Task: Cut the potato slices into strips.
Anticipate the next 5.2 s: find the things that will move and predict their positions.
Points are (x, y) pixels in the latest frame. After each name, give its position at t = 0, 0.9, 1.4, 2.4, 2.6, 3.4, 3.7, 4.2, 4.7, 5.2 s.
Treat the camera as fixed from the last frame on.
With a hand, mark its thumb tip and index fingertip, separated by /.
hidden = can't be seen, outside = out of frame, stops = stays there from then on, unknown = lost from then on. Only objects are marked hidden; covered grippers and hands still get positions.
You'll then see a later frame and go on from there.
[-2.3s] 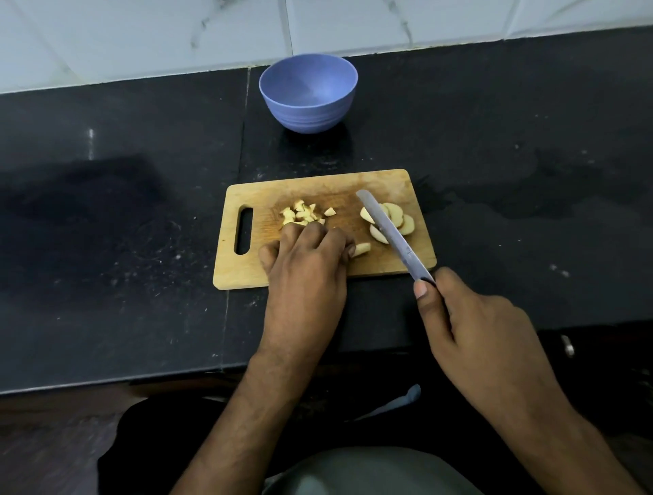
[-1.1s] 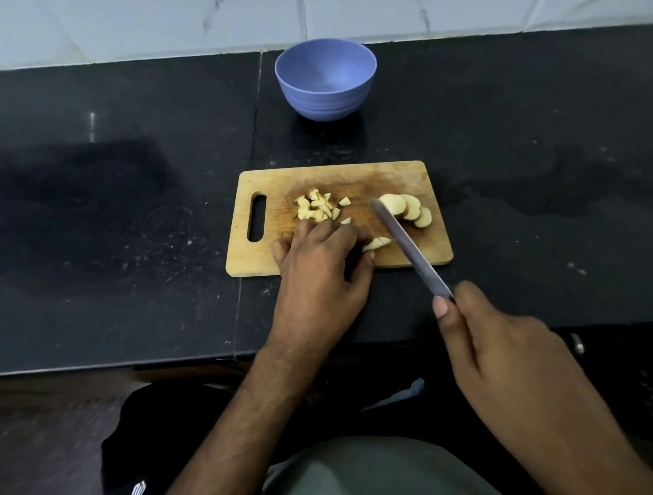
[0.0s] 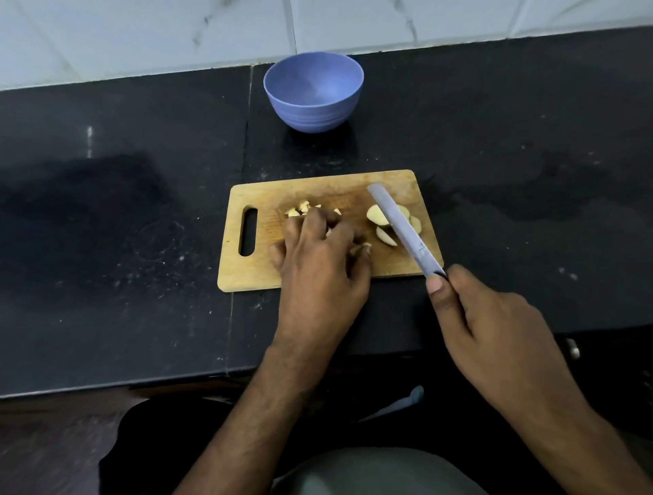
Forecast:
steel kitchen knife: (407, 233) (415, 230) (403, 271) (405, 280) (405, 283) (409, 230) (416, 221) (427, 216) (422, 218) (420, 218)
round potato slice: (379, 214) (379, 214) (379, 214) (379, 214) (379, 214) (379, 214) (379, 214) (389, 212) (390, 236) (383, 239)
curved potato strip: (386, 237) hidden hidden (367, 248) (366, 248) hidden hidden hidden hidden hidden
left hand: (367, 249)/(359, 242) (377, 246)/(369, 240) (357, 261)/(368, 242) (361, 246)/(354, 248) (360, 244)/(355, 246) (380, 240)/(362, 232) (342, 228)/(346, 217) (390, 222)/(375, 179) (379, 236)/(369, 243) (365, 250)/(402, 223)
right hand: (430, 282)/(447, 312) (436, 279)/(451, 312) (427, 321)/(443, 343) (428, 325)/(441, 353) (431, 327)/(440, 349) (432, 274)/(448, 306) (437, 267)/(454, 302) (446, 262)/(460, 301) (442, 263)/(452, 299) (439, 262)/(447, 295)

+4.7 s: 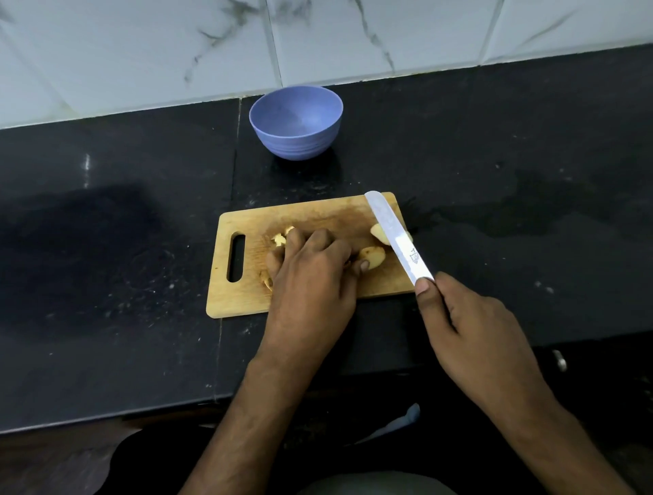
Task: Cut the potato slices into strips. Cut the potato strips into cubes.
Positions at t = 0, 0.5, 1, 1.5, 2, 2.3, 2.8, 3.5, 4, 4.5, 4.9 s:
steel kitchen knife: (400, 240) (398, 240) (395, 245) (392, 288) (378, 272) (378, 257) (382, 296) (373, 247) (383, 298) (361, 287) (361, 291)
round potato slice: (371, 257) (365, 260) (359, 263) (361, 261) (360, 261) (360, 263) (362, 262) (359, 263) hidden hidden hidden
short potato strip: hidden hidden hidden hidden hidden hidden hidden (345, 267) (335, 262) (330, 264) (329, 265)
left hand: (361, 258)/(352, 264) (348, 271)/(383, 244) (372, 275)/(355, 248) (370, 267)/(355, 241) (369, 270)/(352, 248) (367, 274)/(348, 250) (357, 274)/(346, 258) (356, 272)/(342, 260) (339, 272)/(325, 256) (330, 270)/(322, 256) (328, 273)/(321, 254)
right hand: (420, 282)/(432, 317) (418, 282)/(427, 313) (415, 289)/(429, 319) (408, 328)/(422, 346) (393, 306)/(405, 320) (395, 299)/(403, 313) (404, 334)/(423, 347) (389, 293)/(404, 312) (410, 340)/(429, 361) (383, 327)/(403, 344) (383, 325)/(399, 339)

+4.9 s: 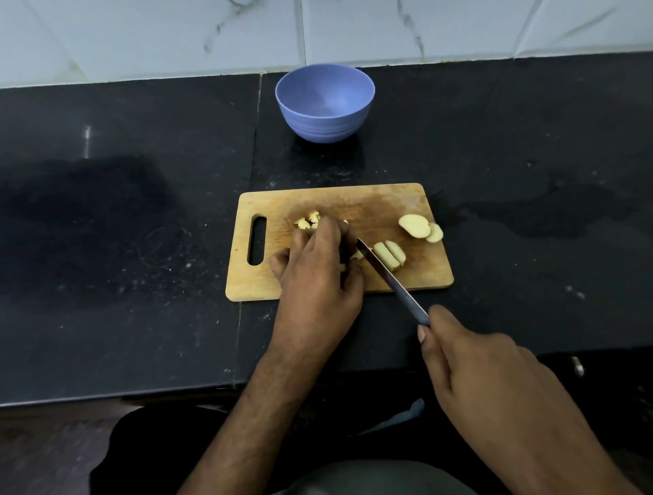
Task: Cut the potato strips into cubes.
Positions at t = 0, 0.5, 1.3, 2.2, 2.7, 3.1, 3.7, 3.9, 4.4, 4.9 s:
steel kitchen knife: (395, 284) (408, 248) (423, 240) (403, 268) (400, 302) (393, 276) (415, 241) (417, 240) (421, 243) (429, 283)
thick potato strip: (386, 256) (386, 256) (385, 258) (365, 263) (364, 262) (363, 263) hidden hidden hidden hidden
left hand: (355, 263)/(351, 242) (369, 269)/(357, 242) (384, 262)/(372, 217) (368, 273)/(352, 244) (361, 272)/(351, 244) (358, 276)/(346, 244) (359, 238)/(348, 227) (374, 236)/(359, 230) (389, 250)/(377, 221) (388, 253)/(382, 242)
right hand: (419, 320)/(433, 336) (431, 294)/(442, 319) (444, 287)/(465, 318) (429, 313)/(440, 334) (419, 344)/(443, 353) (413, 318)/(432, 340) (436, 286)/(460, 316) (438, 285)/(458, 315) (439, 289)/(464, 318) (451, 324)/(462, 343)

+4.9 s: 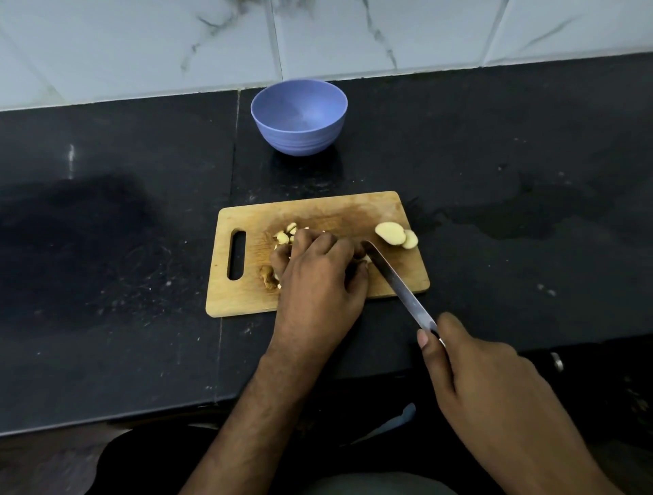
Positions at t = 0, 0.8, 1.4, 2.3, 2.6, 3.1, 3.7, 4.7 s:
steel kitchen knife: (402, 290) (393, 263) (381, 281) (414, 233) (424, 230) (407, 243) (412, 271) (406, 283)
oval potato slice: (390, 233) (390, 233) (390, 233) (390, 233) (394, 234) (379, 254) stops
left hand: (364, 261)/(359, 251) (366, 270)/(359, 258) (359, 268)/(351, 263) (348, 236)/(341, 242) (406, 244)/(392, 219) (385, 266)/(377, 246) (387, 263)/(372, 241) (383, 271)/(366, 246)
right hand: (424, 329)/(436, 346) (413, 309)/(423, 326) (402, 306)/(407, 315) (436, 275)/(451, 311) (443, 272)/(456, 308) (428, 284)/(446, 313) (435, 305)/(438, 321) (432, 320)/(440, 332)

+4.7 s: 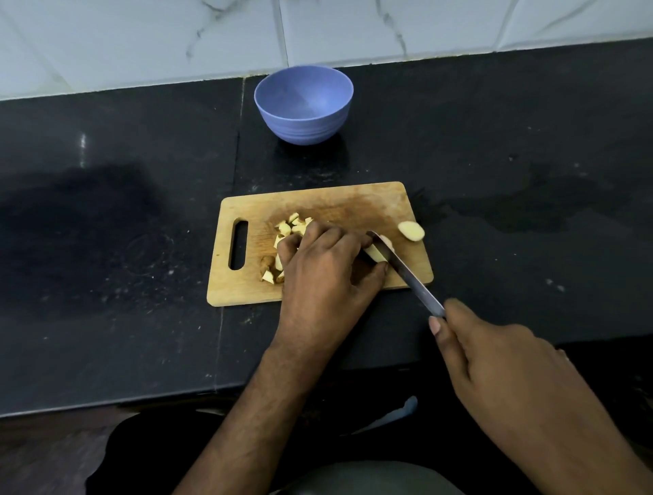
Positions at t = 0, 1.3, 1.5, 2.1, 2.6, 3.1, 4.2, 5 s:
steel kitchen knife: (408, 276) (413, 270) (418, 260) (405, 272) (415, 251) (397, 274) (379, 263) (399, 274)
oval potato slice: (379, 249) (378, 251) (381, 249) (392, 255) (382, 252) (379, 252) hidden hidden
left hand: (385, 263)/(368, 237) (379, 257)/(368, 234) (379, 258)/(372, 244) (387, 281)/(398, 248) (393, 260)/(363, 235) (378, 266)/(362, 230) (373, 261)/(367, 249) (376, 266)/(363, 237)
right hand: (433, 314)/(441, 326) (436, 308)/(456, 326) (439, 299)/(460, 317) (414, 298)/(428, 297) (433, 291)/(452, 316) (415, 316)/(431, 337) (398, 297)/(416, 311) (411, 303)/(422, 303)

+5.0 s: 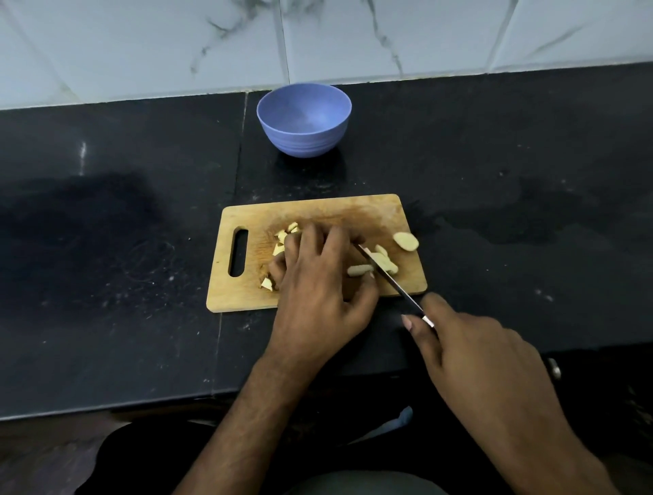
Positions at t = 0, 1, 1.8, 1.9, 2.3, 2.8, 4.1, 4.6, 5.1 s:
steel kitchen knife: (394, 283) (384, 297) (387, 253) (394, 256) (401, 249) (387, 262) (380, 287) (376, 304) (396, 266)
potato strip: hidden (370, 258) (370, 258) (370, 258) (370, 258) (354, 264) (348, 271) stops
left hand: (371, 274)/(359, 246) (355, 277)/(344, 253) (354, 274)/(344, 255) (370, 274)/(358, 259) (367, 261)/(355, 240) (350, 270)/(346, 254) (352, 279)/(341, 258) (341, 278)/(335, 264) (353, 272)/(343, 255)
right hand: (405, 310)/(416, 311) (404, 334)/(420, 351) (403, 303)/(417, 325) (414, 300)/(429, 325) (416, 294)/(434, 322) (407, 306)/(419, 325) (404, 324)/(418, 342) (405, 338)/(419, 350) (423, 320)/(437, 341)

